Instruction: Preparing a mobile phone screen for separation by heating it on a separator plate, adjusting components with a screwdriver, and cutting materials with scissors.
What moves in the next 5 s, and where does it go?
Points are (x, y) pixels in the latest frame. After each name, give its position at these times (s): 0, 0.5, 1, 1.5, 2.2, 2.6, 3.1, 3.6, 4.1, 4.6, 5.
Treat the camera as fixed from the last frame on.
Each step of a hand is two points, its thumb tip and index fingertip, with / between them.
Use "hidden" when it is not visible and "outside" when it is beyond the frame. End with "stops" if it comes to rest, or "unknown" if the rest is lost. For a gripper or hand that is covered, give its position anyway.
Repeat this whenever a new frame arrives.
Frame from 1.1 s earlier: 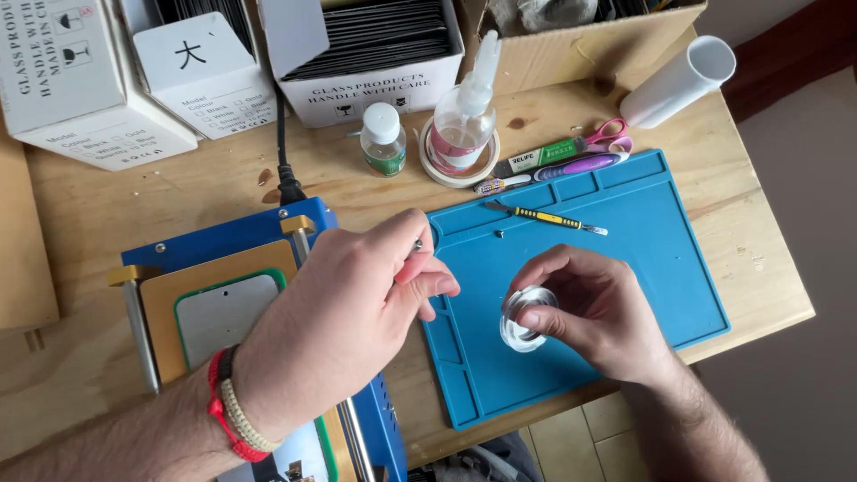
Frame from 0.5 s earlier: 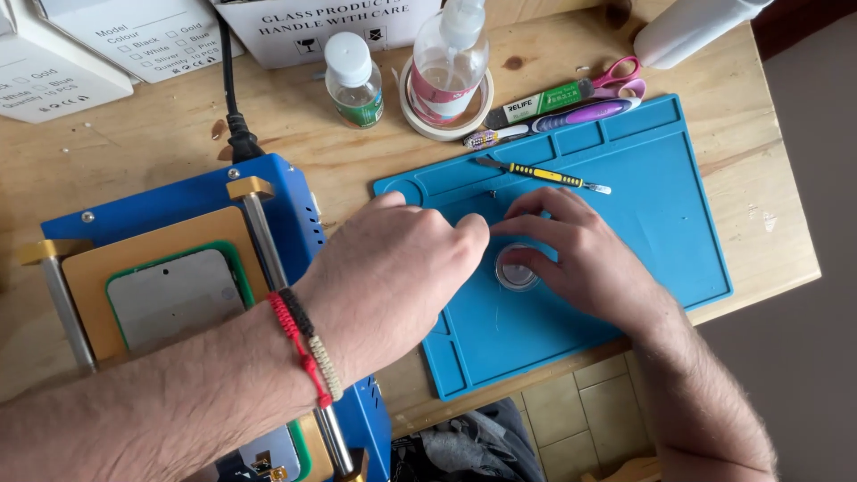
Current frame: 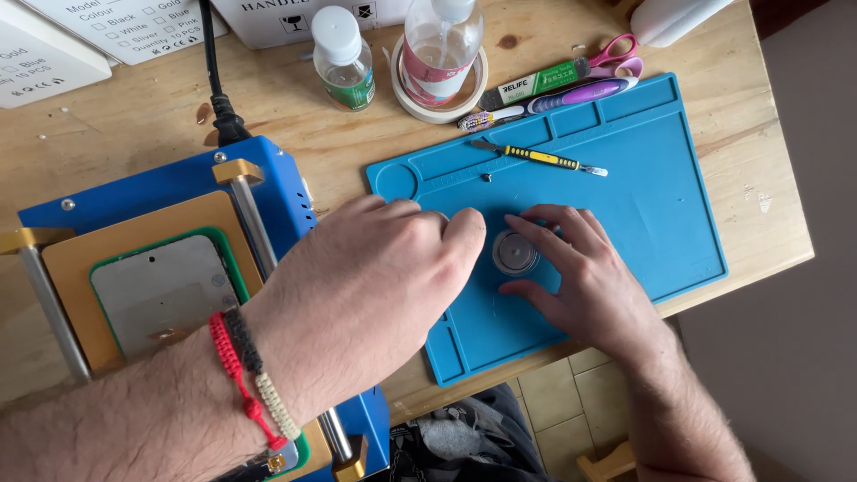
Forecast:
small wire spool with blue label: (516, 252) (509, 321) (487, 288) (447, 274) (441, 267) (419, 255) (377, 239) (368, 234) (356, 231) (345, 228) (353, 217)
pink-handled scissors: (600, 64) (600, 64) (600, 64) (600, 64) (600, 64) (600, 64) (600, 64) (600, 64) (600, 64) (595, 63) (694, 72)
slim metal screwdriver: hidden (505, 258) (483, 270) (460, 229) (442, 201) (413, 186) (363, 166) (355, 195) (387, 243) (340, 167) (344, 148)
left hand: (409, 259)/(440, 264) (523, 340)/(489, 293) (478, 294)/(461, 294) (492, 274)/(449, 272) (497, 308)/(424, 258) (472, 274)/(399, 247) (429, 239)/(355, 236) (403, 222)/(355, 226) (344, 202)/(356, 262) (396, 223)/(327, 230) (406, 209)/(332, 216)
right hand: (503, 288)/(509, 217) (556, 340)/(486, 282) (499, 301)/(499, 285) (526, 296)/(518, 296) (557, 286)/(548, 286) (580, 277)/(575, 275) (698, 262)/(667, 250) (659, 139)/(655, 128) (670, 97)/(670, 75) (629, 60)/(603, 47) (682, 85)/(704, 86)

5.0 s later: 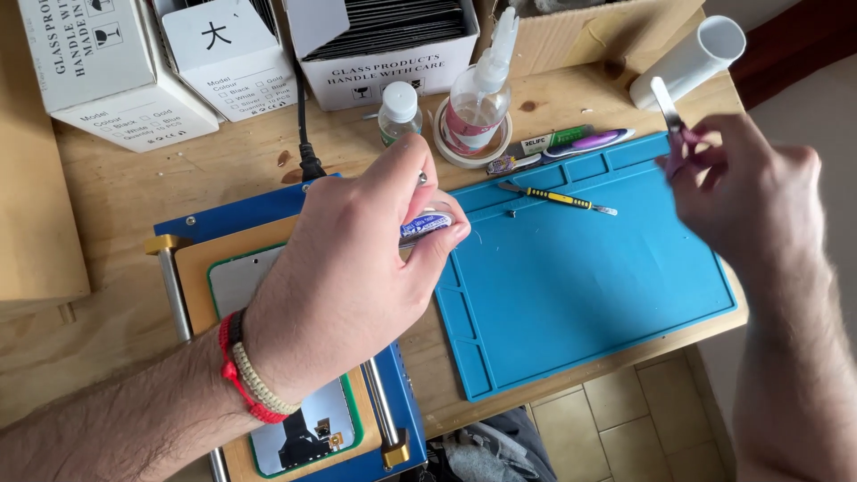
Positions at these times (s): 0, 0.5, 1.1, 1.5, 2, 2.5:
small wire spool with blue label: (423, 226) (474, 238) (470, 249) (461, 246) (442, 243) (451, 260)
pink-handled scissors: (676, 131) (535, 330) (525, 307) (517, 299) (604, 214) (566, 256)
slim metal screwdriver: (420, 178) (458, 175) (460, 190) (453, 186) (427, 182) (424, 201)
left hand: (458, 224)/(413, 222) (521, 238)/(456, 224) (497, 254)/(454, 237) (499, 251)/(443, 235) (490, 245)/(436, 238) (497, 237)/(424, 248)
right hand: (673, 142)/(691, 142) (523, 386)/(475, 335) (503, 342)/(499, 331) (501, 334)/(490, 324) (600, 225)/(616, 224) (590, 268)/(581, 254)

